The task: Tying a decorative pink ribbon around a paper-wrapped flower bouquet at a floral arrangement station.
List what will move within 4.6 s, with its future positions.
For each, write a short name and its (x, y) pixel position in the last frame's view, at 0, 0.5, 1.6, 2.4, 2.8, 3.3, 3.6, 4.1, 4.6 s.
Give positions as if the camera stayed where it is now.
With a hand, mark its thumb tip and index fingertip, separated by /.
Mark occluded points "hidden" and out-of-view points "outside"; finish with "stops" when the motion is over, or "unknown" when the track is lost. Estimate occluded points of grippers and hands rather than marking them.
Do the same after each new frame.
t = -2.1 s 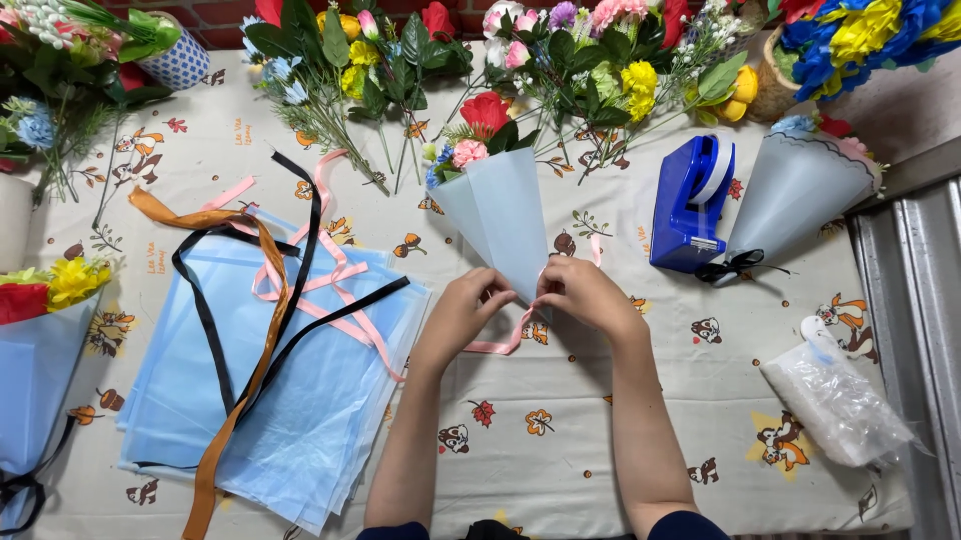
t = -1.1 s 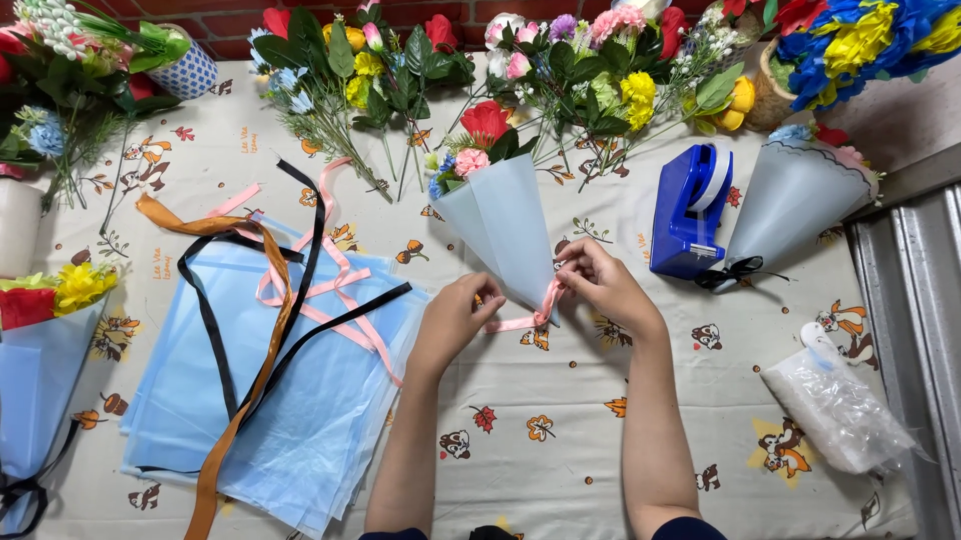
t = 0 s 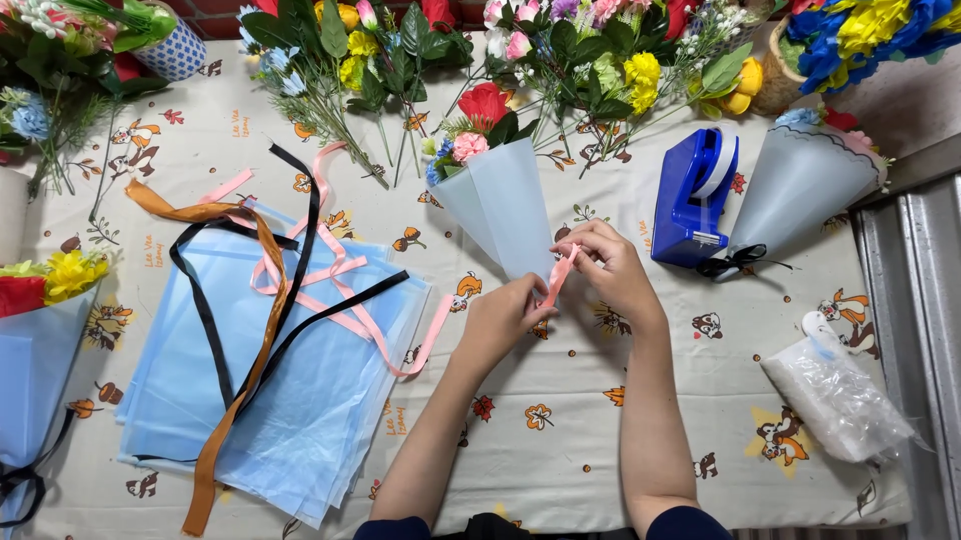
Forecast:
pink satin ribbon: (557, 279) (556, 254) (557, 269) (560, 260) (574, 244) (567, 281) (559, 274) stops
left hand: (549, 314)/(544, 298) (521, 289)/(519, 286) (494, 283)/(486, 272) (458, 257)/(448, 218) (495, 245)/(504, 213) (496, 282)/(515, 282) (475, 282)/(471, 286) (497, 288)/(487, 295) (495, 288)/(488, 295)
right hand: (561, 248)/(556, 250) (607, 228)/(597, 216) (630, 207)/(612, 206) (606, 215)/(622, 185) (592, 226)/(586, 228) (618, 225)/(609, 258) (585, 249)/(586, 255) (565, 274)/(569, 273) (562, 276)/(565, 272)

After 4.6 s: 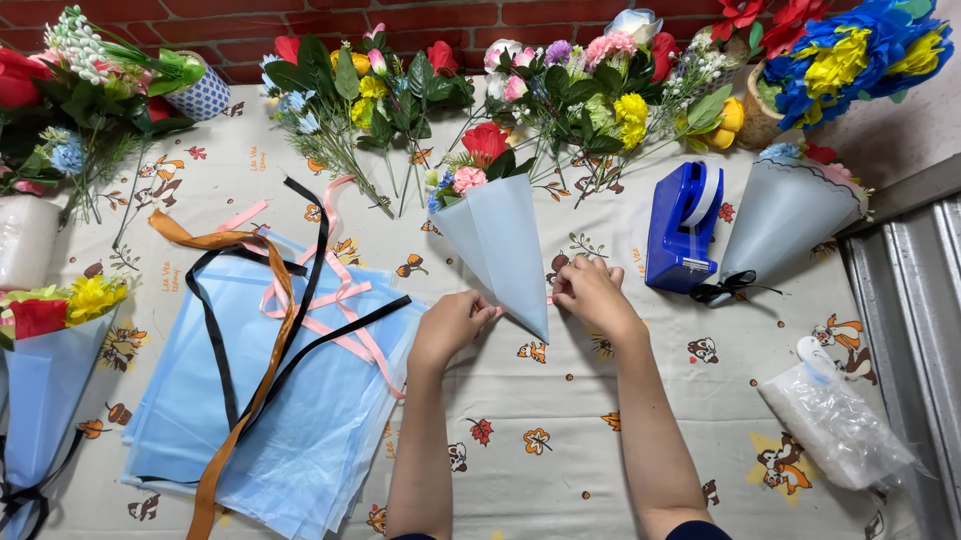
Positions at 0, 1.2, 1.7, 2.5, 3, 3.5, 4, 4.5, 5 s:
pink satin ribbon: (550, 300) (552, 293) (553, 291) (550, 295) (546, 280) (548, 280) (537, 270) (533, 262) (530, 264)
left hand: (492, 310)/(486, 317) (477, 306)/(479, 304) (487, 296)/(512, 296) (493, 284)/(503, 280) (512, 269)/(515, 277) (522, 270)/(531, 271) (523, 269)/(536, 266) (518, 269)/(532, 268) (550, 288)/(549, 283)
right hand: (558, 300)/(561, 296) (593, 280)/(589, 282) (573, 280)/(560, 278) (565, 280)/(557, 270) (562, 281)/(543, 268) (552, 278)/(547, 270) (542, 272)/(537, 273) stops

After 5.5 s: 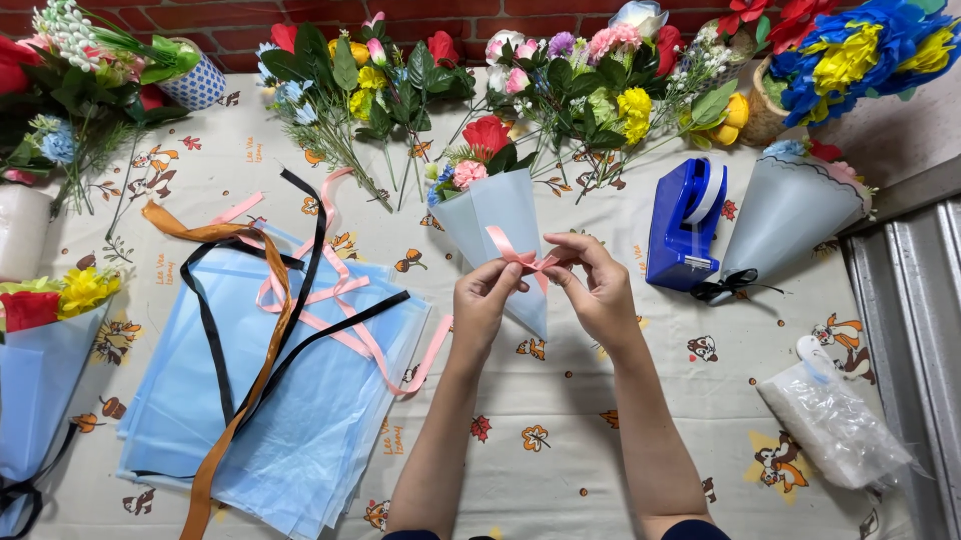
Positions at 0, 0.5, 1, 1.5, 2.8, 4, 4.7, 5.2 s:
pink satin ribbon: (530, 262) (531, 270) (536, 267) (543, 274) (527, 271) (550, 279) (539, 307) (534, 306)
left hand: (521, 261)/(535, 265) (521, 263)/(533, 260) (530, 273)/(540, 273) (541, 276)/(545, 270) (451, 257)/(459, 271) (476, 268)/(477, 279) (517, 310)/(513, 309) (526, 323)/(524, 313)
right hand: (544, 268)/(547, 236) (545, 267)/(538, 266) (532, 281)/(531, 267) (541, 273)/(540, 269) (566, 244)/(568, 228) (618, 231)/(625, 214) (558, 292)/(544, 295) (547, 308)/(546, 301)

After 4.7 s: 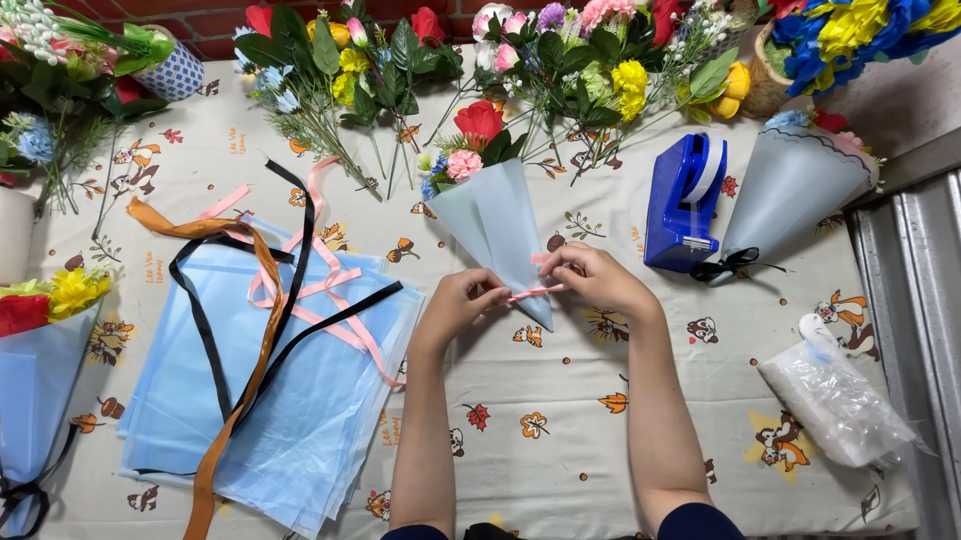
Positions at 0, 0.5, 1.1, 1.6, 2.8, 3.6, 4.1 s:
left hand: (510, 296)/(507, 296) (520, 310)/(518, 300) (524, 309)/(528, 298) (527, 317)/(522, 308) (509, 329)/(508, 316) (489, 263)/(481, 279) (494, 258)/(482, 253)
right hand: (552, 277)/(537, 281) (542, 293)/(540, 287) (540, 299)/(537, 293) (559, 282)/(563, 282) (566, 285)/(566, 280) (552, 315)/(558, 307) (546, 304)/(543, 293)

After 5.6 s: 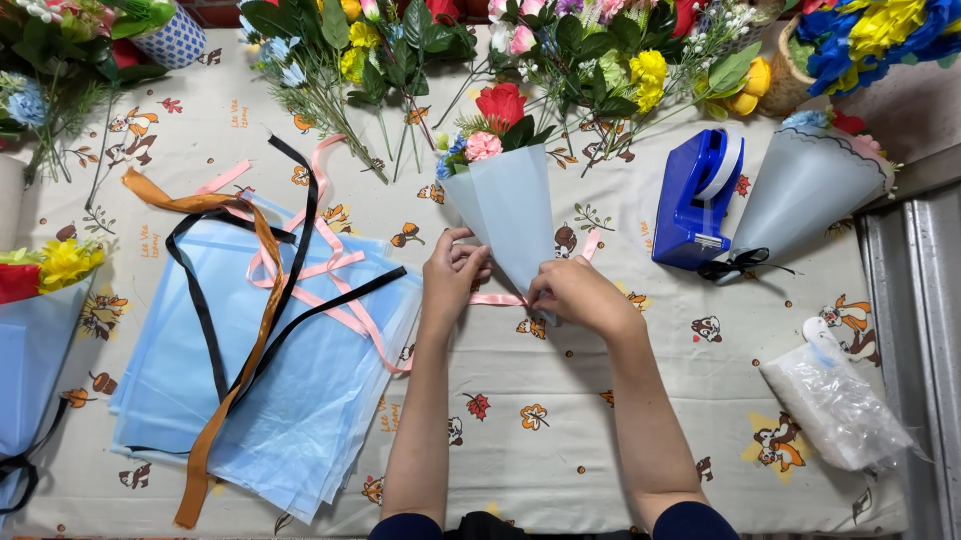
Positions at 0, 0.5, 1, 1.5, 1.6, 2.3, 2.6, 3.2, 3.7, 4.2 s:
pale blue paper-wrapped bouquet with red and pink flowers: (502, 195) (506, 195) (509, 191) (510, 164) (509, 164) (509, 163) (506, 161) (505, 157) stops
pink satin ribbon: (520, 300) (515, 300) (523, 299) (547, 268) (552, 266) (556, 268) (553, 267) (550, 264) (552, 254) (547, 252)
left hand: (484, 248)/(473, 232) (473, 232)/(444, 205) (447, 198)/(452, 186) (442, 167)/(449, 156) (440, 179)/(432, 156) (542, 274)/(533, 265) (541, 276)/(536, 268) (538, 272)/(538, 268) (534, 263)/(534, 259) (518, 254)/(523, 241)
right hand: (536, 312)/(536, 306) (526, 309)/(520, 307) (540, 302)/(537, 304) (571, 276)/(563, 278) (583, 259)/(573, 261) (568, 292)/(580, 283) (568, 284)/(577, 282) (566, 282)/(571, 282) (573, 249)/(567, 263) (553, 277)/(567, 253)

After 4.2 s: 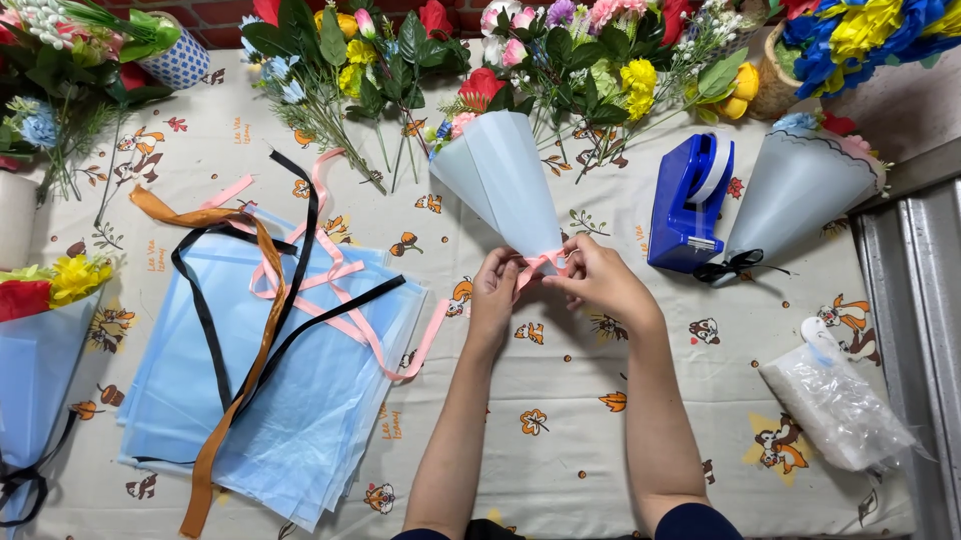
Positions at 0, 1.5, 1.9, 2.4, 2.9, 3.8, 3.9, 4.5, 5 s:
left hand: (515, 262)/(520, 249) (529, 269)/(527, 263) (528, 274)/(516, 260) (535, 282)/(502, 261) (530, 276)/(526, 276) stops
right hand: (549, 284)/(563, 260) (558, 258)/(571, 258) (570, 241)/(565, 256) (582, 239)/(558, 232) (593, 229)/(571, 221) (603, 252)/(600, 230) (601, 265)/(602, 221) (552, 265)/(551, 257) (552, 265)/(553, 244)

